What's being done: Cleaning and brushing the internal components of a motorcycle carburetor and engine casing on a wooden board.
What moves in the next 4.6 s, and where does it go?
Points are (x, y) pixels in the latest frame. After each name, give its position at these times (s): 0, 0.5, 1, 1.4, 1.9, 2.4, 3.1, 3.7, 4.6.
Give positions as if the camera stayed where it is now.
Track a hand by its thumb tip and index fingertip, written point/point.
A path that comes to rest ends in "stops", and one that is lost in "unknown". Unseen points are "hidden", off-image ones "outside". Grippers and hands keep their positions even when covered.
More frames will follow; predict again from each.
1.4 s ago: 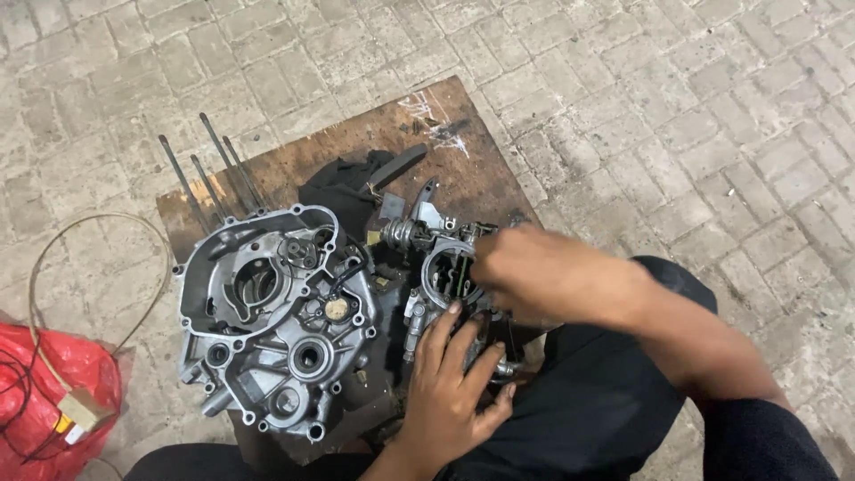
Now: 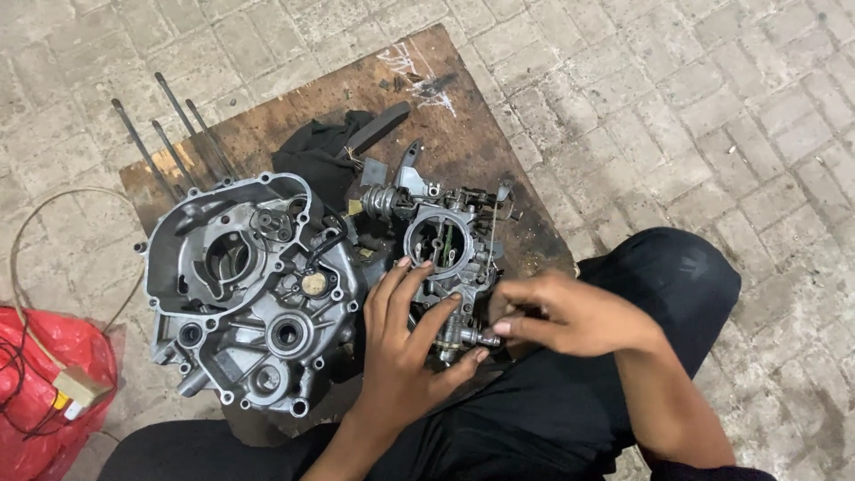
folded brown sandpaper: (512, 314) (519, 322) (550, 254) (548, 207) (544, 200) (529, 207) (501, 231) (501, 218) (497, 262)
right hand: (502, 334)/(504, 333) (492, 342)/(497, 342) (548, 270)/(532, 250) (547, 217)/(545, 203) (533, 198)/(536, 195) (519, 220)/(526, 214) (507, 240)/(490, 226) (511, 236)/(489, 210) (506, 269)/(488, 264)

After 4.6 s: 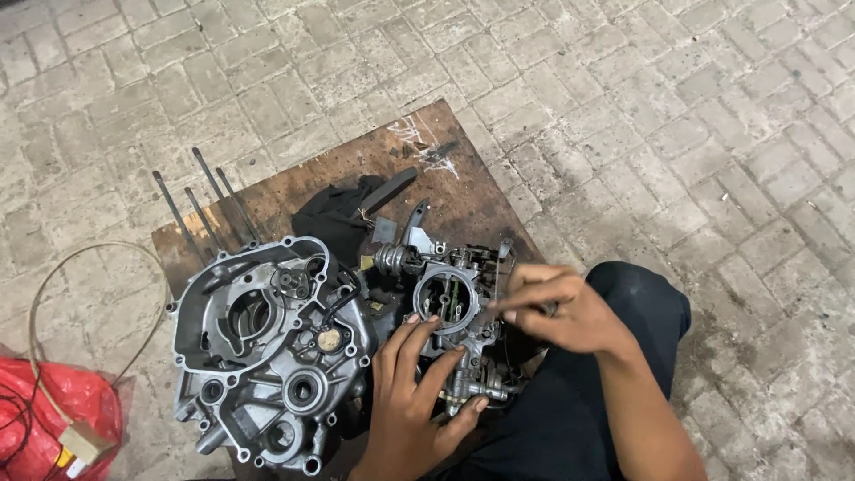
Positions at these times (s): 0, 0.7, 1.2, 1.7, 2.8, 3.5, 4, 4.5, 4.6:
folded brown sandpaper: (500, 310) (500, 295) (501, 274) (494, 299) (517, 282) (507, 308) (499, 316) stops
right hand: (508, 316)/(491, 312) (509, 298)/(491, 300) (510, 285)/(499, 268) (503, 298)/(488, 294) (511, 294)/(514, 284) (515, 314)/(500, 300) (507, 317)/(491, 308) (513, 312)/(490, 308) (515, 314)/(491, 309)

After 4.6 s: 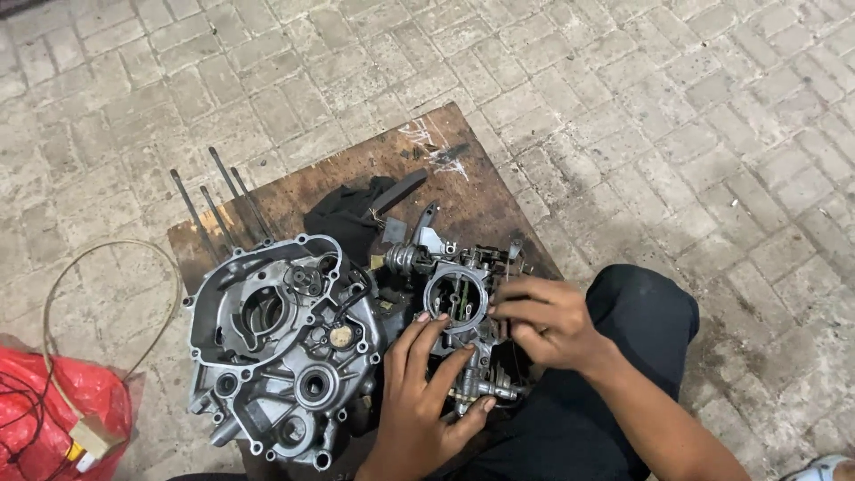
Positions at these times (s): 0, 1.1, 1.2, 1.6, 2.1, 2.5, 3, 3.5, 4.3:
folded brown sandpaper: (504, 321) (510, 321) (515, 310) (516, 305) (509, 319) (510, 321) (512, 307) stops
right hand: (521, 317)/(497, 311) (527, 328)/(500, 317) (531, 306)/(504, 301) (533, 302)/(511, 296) (519, 322)/(497, 313) (522, 320)/(500, 311) (527, 307)/(506, 299) (525, 319)/(501, 309) (527, 312)/(508, 301)

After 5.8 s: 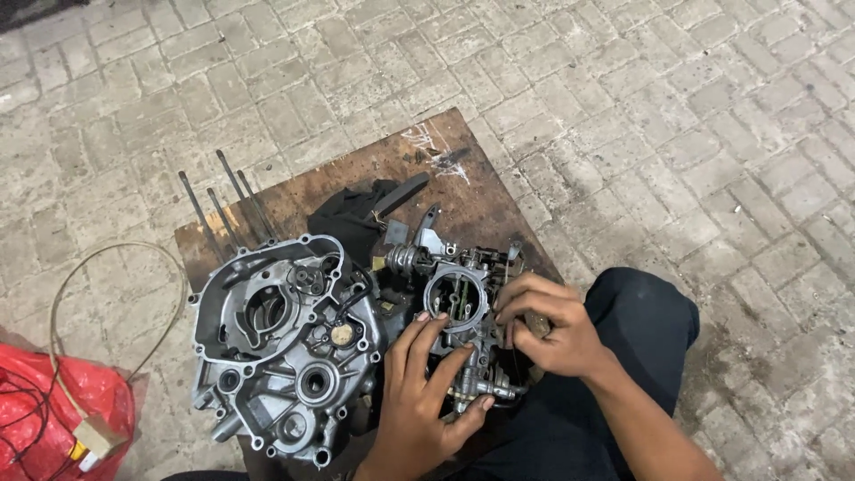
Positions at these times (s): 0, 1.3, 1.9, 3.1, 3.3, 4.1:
folded brown sandpaper: (512, 326) (514, 314) (516, 307) (507, 319) (507, 310) (504, 321)
right hand: (519, 331)/(505, 327) (520, 318)/(507, 310) (521, 310)/(505, 296) (526, 320)/(503, 316) (529, 311)/(507, 303) (512, 322)/(503, 315)

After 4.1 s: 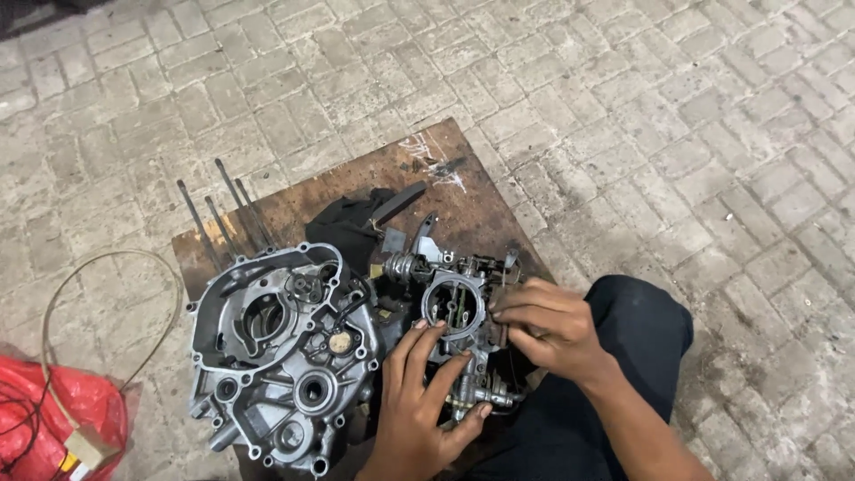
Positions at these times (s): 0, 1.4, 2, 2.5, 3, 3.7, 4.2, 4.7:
folded brown sandpaper: (502, 326) (516, 275) (506, 261) (502, 263) (492, 252) (508, 246) (512, 258) (512, 247)
right hand: (510, 327)/(501, 320) (509, 273)/(509, 272) (481, 277)/(506, 267) (483, 281)/(486, 271) (494, 260)/(482, 254) (506, 256)/(503, 210) (511, 257)/(508, 248) (508, 256)/(515, 231)

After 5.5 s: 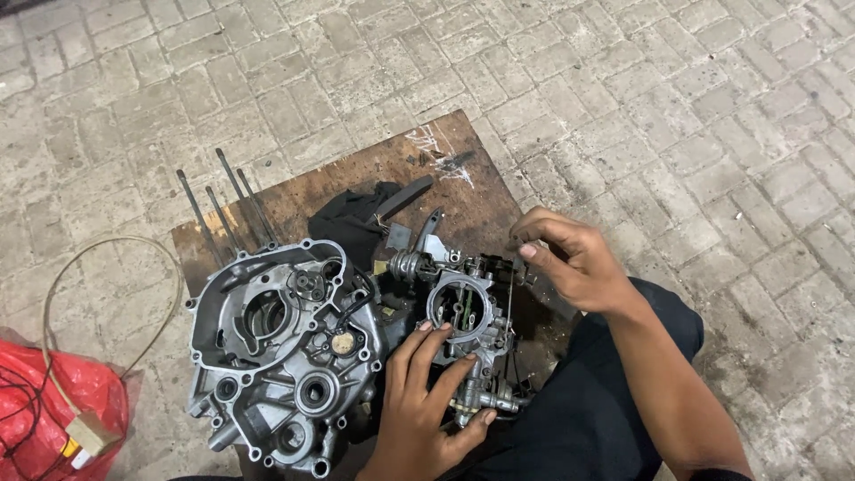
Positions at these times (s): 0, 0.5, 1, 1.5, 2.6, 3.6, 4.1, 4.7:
folded brown sandpaper: (525, 246) (526, 240) (516, 265) (513, 273) (503, 266) (509, 270) (513, 275) (505, 281)
right hand: (519, 251)/(511, 249) (528, 240)/(524, 215) (504, 277)/(507, 273) (498, 284)/(519, 287) (484, 272)/(499, 273) (492, 279)/(506, 281) (497, 289)/(501, 285) (487, 292)/(485, 283)

